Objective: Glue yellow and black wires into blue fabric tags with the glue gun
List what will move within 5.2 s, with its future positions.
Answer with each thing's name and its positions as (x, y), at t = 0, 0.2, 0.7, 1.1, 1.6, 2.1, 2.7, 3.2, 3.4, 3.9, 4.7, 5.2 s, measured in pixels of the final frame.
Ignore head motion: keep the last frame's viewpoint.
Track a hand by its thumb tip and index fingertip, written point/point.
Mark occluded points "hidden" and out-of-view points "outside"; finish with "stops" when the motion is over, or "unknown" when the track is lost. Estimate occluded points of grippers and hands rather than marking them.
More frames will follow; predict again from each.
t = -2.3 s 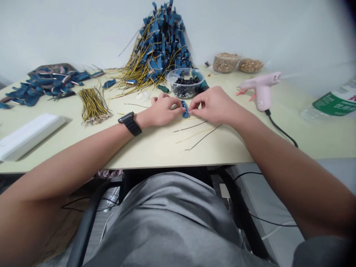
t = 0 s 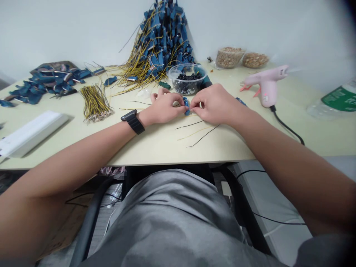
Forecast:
right hand: (192, 110)/(189, 114) (193, 109)/(188, 113) (193, 108)/(188, 113) (192, 109)/(188, 113) (193, 108)/(188, 112) (191, 110)/(188, 115) (190, 109)/(187, 114) (190, 109)/(187, 113) (191, 107)/(187, 111) (183, 109)/(182, 110) (191, 109)/(187, 113) (191, 109)/(187, 116)

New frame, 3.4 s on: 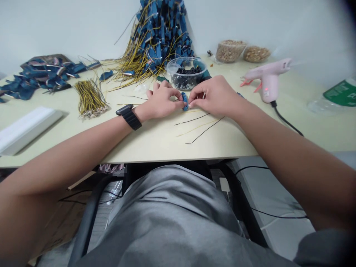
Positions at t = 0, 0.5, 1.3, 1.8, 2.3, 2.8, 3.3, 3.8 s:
right hand: (190, 103)/(187, 107) (182, 105)/(181, 106) (190, 105)/(186, 109) (190, 105)/(186, 112) (188, 107)/(185, 113) (188, 107)/(185, 114) (187, 107)/(181, 111) (184, 107)/(182, 112)

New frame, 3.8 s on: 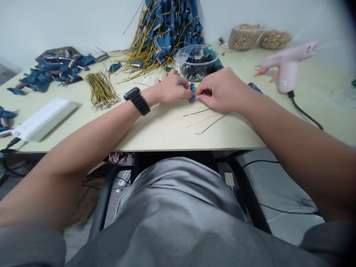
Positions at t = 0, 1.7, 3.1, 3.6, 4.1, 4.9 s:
blue fabric tag with yellow and black wires: (192, 93) (190, 94) (191, 95) (192, 94) (196, 93) (199, 102)
left hand: (191, 98)/(189, 96) (189, 98)/(187, 96) (189, 107)/(188, 98) (189, 104)/(186, 98) (162, 58)/(157, 67) (188, 88)/(189, 100)
right hand: (193, 98)/(190, 103) (191, 98)/(191, 99) (192, 106)/(193, 84) (187, 109)/(185, 84) (195, 110)/(193, 83) (209, 123)/(190, 89)

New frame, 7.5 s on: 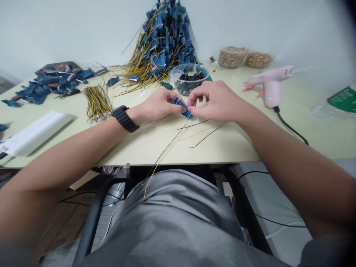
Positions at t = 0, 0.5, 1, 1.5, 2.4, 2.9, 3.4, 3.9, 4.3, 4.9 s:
blue fabric tag with yellow and black wires: (183, 108) (180, 107) (170, 112) (172, 110) (170, 108) (172, 108) (173, 109) (167, 98) (164, 96) (163, 95)
pink hot glue gun: (271, 80) (271, 80) (271, 80) (271, 80) (271, 80) (271, 80) (271, 80) (271, 80) (271, 80) (267, 54)
left hand: (186, 112)/(184, 111) (184, 90)/(183, 102) (166, 103)/(175, 112) (166, 107)/(176, 108) (168, 123)/(176, 103) (171, 124)/(177, 103) (172, 128)/(178, 104) (160, 98)/(172, 92) (156, 98)/(168, 92) (152, 92)/(165, 95)
right hand: (185, 113)/(189, 112) (180, 114)/(184, 113) (171, 121)/(175, 119) (174, 110)/(174, 111) (175, 110)/(181, 114) (176, 114)/(179, 119) (175, 116)/(182, 120) (239, 84)/(244, 97) (239, 85)/(255, 103) (247, 84)/(253, 81)

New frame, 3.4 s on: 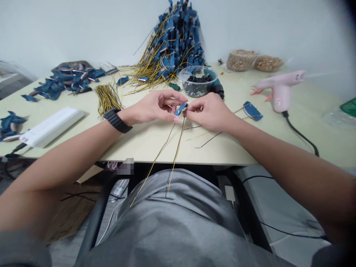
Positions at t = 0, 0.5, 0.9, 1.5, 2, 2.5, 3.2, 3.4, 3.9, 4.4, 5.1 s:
blue fabric tag with yellow and black wires: (181, 109) (176, 98) (173, 96) (172, 96) stops
pink hot glue gun: (280, 85) (280, 85) (280, 85) (278, 59) (221, 65) (215, 76) stops
left hand: (179, 128)/(185, 105) (170, 98)/(181, 93) (165, 98)/(177, 92) (162, 92)/(173, 96) (161, 82)/(174, 92) (160, 79)/(169, 96) (161, 76)/(174, 97) stops
right hand: (182, 117)/(189, 120) (249, 87)/(253, 100) (249, 88)/(264, 107) (256, 87)/(262, 85) (204, 88)/(206, 89) (195, 98)/(204, 95) (199, 97)/(207, 98) (200, 99)/(205, 99) (198, 100)/(207, 101) (198, 99)/(207, 100) (201, 101)/(210, 99)

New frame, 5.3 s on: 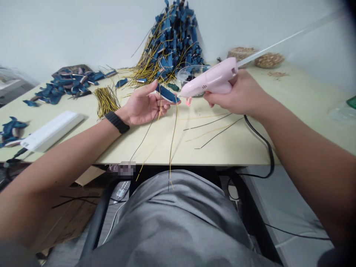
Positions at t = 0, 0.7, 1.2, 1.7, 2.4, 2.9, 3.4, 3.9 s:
left hand: (161, 77)/(171, 97) (159, 76)/(172, 98) (160, 79)/(169, 99) (160, 77)/(172, 102) (162, 79)/(171, 101) (165, 83)/(171, 100) (168, 88)/(168, 100) (166, 85)/(166, 99)

